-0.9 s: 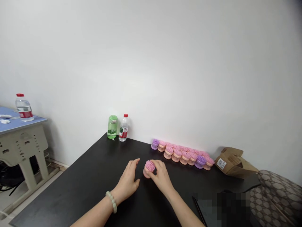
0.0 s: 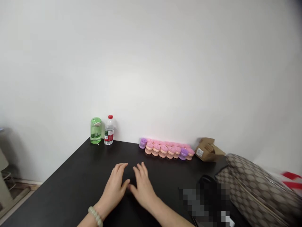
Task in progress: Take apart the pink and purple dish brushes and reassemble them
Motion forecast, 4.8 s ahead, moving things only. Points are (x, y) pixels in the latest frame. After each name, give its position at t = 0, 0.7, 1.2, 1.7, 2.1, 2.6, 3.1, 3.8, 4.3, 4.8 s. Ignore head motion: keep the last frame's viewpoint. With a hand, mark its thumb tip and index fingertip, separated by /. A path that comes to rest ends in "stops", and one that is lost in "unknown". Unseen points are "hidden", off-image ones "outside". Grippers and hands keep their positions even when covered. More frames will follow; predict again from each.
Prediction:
pink bristle brush head: (191, 151) (191, 151) (191, 151) (191, 152) (180, 163) (142, 180) (146, 181) (144, 185) (142, 185) (149, 181)
clear plastic brush reservoir: hidden hidden hidden hidden (175, 167) (135, 178) (140, 183) (137, 183) (130, 178) (132, 178)
peach brush cap: (189, 158) (189, 158) (189, 158) (189, 158) (171, 170) (128, 179) (132, 182) (129, 180) (123, 175) (126, 175)
left hand: (125, 178)/(129, 165) (130, 175)/(121, 184) (128, 181)/(126, 181) unknown
right hand: (130, 185)/(133, 168) outside (197, 156)/(196, 150) (187, 151)/(189, 148) (176, 166)/(178, 157) (134, 184)/(139, 171) (143, 178)/(139, 179) (134, 191)/(137, 178) (135, 195)/(138, 178) (145, 185)/(146, 171)

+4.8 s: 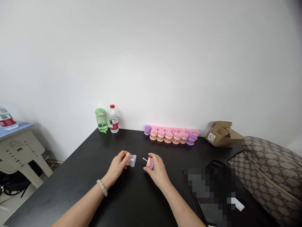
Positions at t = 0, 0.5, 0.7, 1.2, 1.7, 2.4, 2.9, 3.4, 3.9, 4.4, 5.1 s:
pink bristle brush head: (151, 163) (152, 159) (152, 159) (152, 159) (152, 159) (152, 159) (152, 159) (147, 162) (143, 164) (126, 151) (115, 144)
clear plastic brush reservoir: (132, 160) (132, 164) (133, 165) (134, 166) (133, 164) (134, 168) (127, 158) (129, 161) (134, 161) (115, 148) (100, 141)
peach brush cap: (128, 158) (136, 168) (139, 168) (138, 171) (138, 168) (139, 171) (138, 175) (142, 168) (138, 175) hidden hidden
left hand: (131, 154)/(131, 158) (137, 172)/(135, 158) (139, 174)/(135, 161) (137, 165)/(131, 167) (137, 163)/(134, 162) (136, 159)/(129, 167) (131, 157)/(129, 154) (132, 165)/(132, 153) (143, 188)/(145, 159) (127, 163)/(130, 154) (116, 147)/(120, 138)
right hand: (147, 167)/(147, 155) (136, 174)/(137, 161) (136, 175)/(137, 162) (139, 176)/(138, 168) (136, 173)/(137, 161) (137, 177)/(138, 166) (135, 181)/(137, 174) (142, 176)/(141, 160) (145, 177)/(143, 154) (150, 168)/(148, 155) (149, 168)/(147, 155)

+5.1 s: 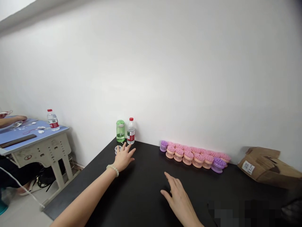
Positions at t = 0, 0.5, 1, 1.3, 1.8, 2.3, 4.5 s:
pink bristle brush head: (131, 155) (125, 150) stops
purple bristle brush head: (219, 163) (219, 163) (218, 162) (223, 172) (167, 224) outside outside
clear plastic brush reservoir: hidden hidden hidden (219, 174) (161, 214) outside outside
purple brush cap: (217, 170) (216, 170) (215, 171) (214, 176) (152, 216) outside outside
left hand: (132, 159)/(136, 150) (147, 193)/(153, 183) (144, 189)/(148, 179) (144, 190)/(150, 181) outside/(157, 199) outside outside
right hand: (166, 189)/(164, 173) (208, 169)/(207, 159) (215, 162)/(218, 158) (218, 174)/(221, 170) (168, 219)/(165, 199) outside/(163, 218) outside

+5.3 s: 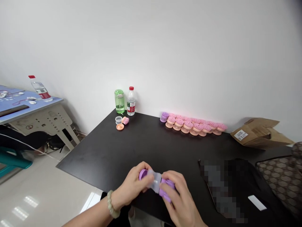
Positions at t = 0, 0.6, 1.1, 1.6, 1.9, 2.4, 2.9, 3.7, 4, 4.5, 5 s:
purple bristle brush head: (167, 189) (162, 150) (165, 146) (165, 146) (166, 146) (136, 139) (112, 134) (108, 137) (109, 137) (112, 132) (112, 132)
clear plastic brush reservoir: (155, 181) (145, 146) (149, 153) (172, 150) (177, 152) (164, 153) (127, 140) (120, 135) stops
purple brush cap: (143, 175) (138, 143) (141, 150) (140, 150) (159, 146) (131, 138) (110, 134) hidden hidden (103, 134) (103, 134)
pink bristle brush head: (206, 128) (206, 128) (206, 128) (206, 128) (206, 128) (206, 128) (206, 128) (206, 128) (206, 128) (206, 128) (194, 135)
peach brush cap: (202, 134) (202, 134) (202, 134) (202, 134) (202, 134) (202, 134) (202, 134) (202, 134) (202, 134) (193, 138) (182, 142)
left hand: (155, 173)/(151, 176) (147, 148)/(145, 142) (152, 160)/(149, 148) (146, 160)/(146, 143) (166, 151)/(166, 140) (138, 141)/(137, 134) (117, 140)/(116, 129) (114, 136)/(116, 131) (117, 139)/(117, 130) (120, 136)/(121, 126) (120, 136)/(120, 125)
right hand: (165, 191)/(159, 186) (159, 154)/(159, 146) (151, 161)/(149, 147) (170, 152)/(170, 143) (179, 152)/(177, 144) (163, 154)/(163, 146) (127, 142)/(126, 134) (124, 152)/(121, 136) (153, 144)/(153, 134) (196, 127)/(198, 123) unknown

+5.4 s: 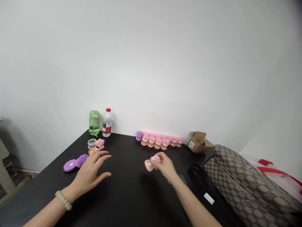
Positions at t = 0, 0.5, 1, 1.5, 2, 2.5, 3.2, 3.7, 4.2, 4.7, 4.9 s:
pink bristle brush head: (157, 160) (133, 166) (134, 170) (132, 169) (132, 169) (132, 169) (133, 170) (132, 171) (145, 164) (141, 165) (140, 165)
clear plastic brush reservoir: (152, 163) (127, 168) (128, 172) (126, 170) (126, 169) (126, 169) (126, 170) (126, 171) (124, 164) (125, 169) (126, 170)
peach brush cap: (148, 166) hidden hidden hidden hidden hidden hidden hidden (126, 171) (130, 170) (131, 171)
left hand: (110, 171)/(112, 157) (128, 171)/(129, 166) (128, 173)/(127, 171) (127, 172)/(126, 169) (125, 171)/(126, 168) (126, 172)/(126, 168) (125, 171)/(127, 169) (126, 174)/(127, 167) (127, 167)/(126, 157) (129, 176)/(126, 163) (130, 178)/(126, 166)
right hand: (151, 159)/(155, 157) (127, 169)/(131, 163) (127, 170)/(128, 169) (127, 174)/(129, 165) (126, 176)/(130, 162) (128, 178)/(130, 163) (126, 177)/(129, 162) (127, 178)/(128, 166) (140, 169)/(141, 160) (128, 176)/(130, 162) (128, 176)/(129, 165)

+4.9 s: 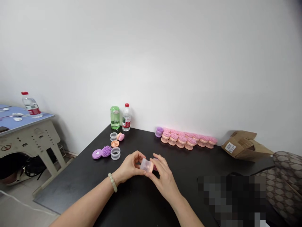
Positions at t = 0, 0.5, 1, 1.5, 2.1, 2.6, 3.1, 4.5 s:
pink bristle brush head: (160, 162) (156, 163) (156, 163) (147, 166) (136, 147) (132, 141) stops
clear plastic brush reservoir: (145, 165) (141, 161) (141, 165) (140, 168) hidden hidden (125, 146) (125, 146)
peach brush cap: (151, 167) (155, 166) (166, 165) (157, 169) (138, 153) (132, 151) stops
pink dish brush: (190, 144) (190, 144) (190, 144) (190, 144) (190, 144) (190, 144) (189, 143) (146, 164)
left hand: (149, 175)/(145, 161) (142, 152)/(140, 163) (140, 173)/(148, 159) (146, 179)/(145, 164) (135, 147)/(135, 143) (130, 158)/(132, 146) (141, 174)/(149, 163) (145, 170)/(144, 161)
right hand: (147, 172)/(148, 160) (159, 167)/(155, 163) (165, 168)/(163, 157) (155, 172)/(152, 163) (141, 156)/(137, 148) (138, 156)/(137, 145) (189, 146)/(188, 137) (144, 167)/(146, 162)

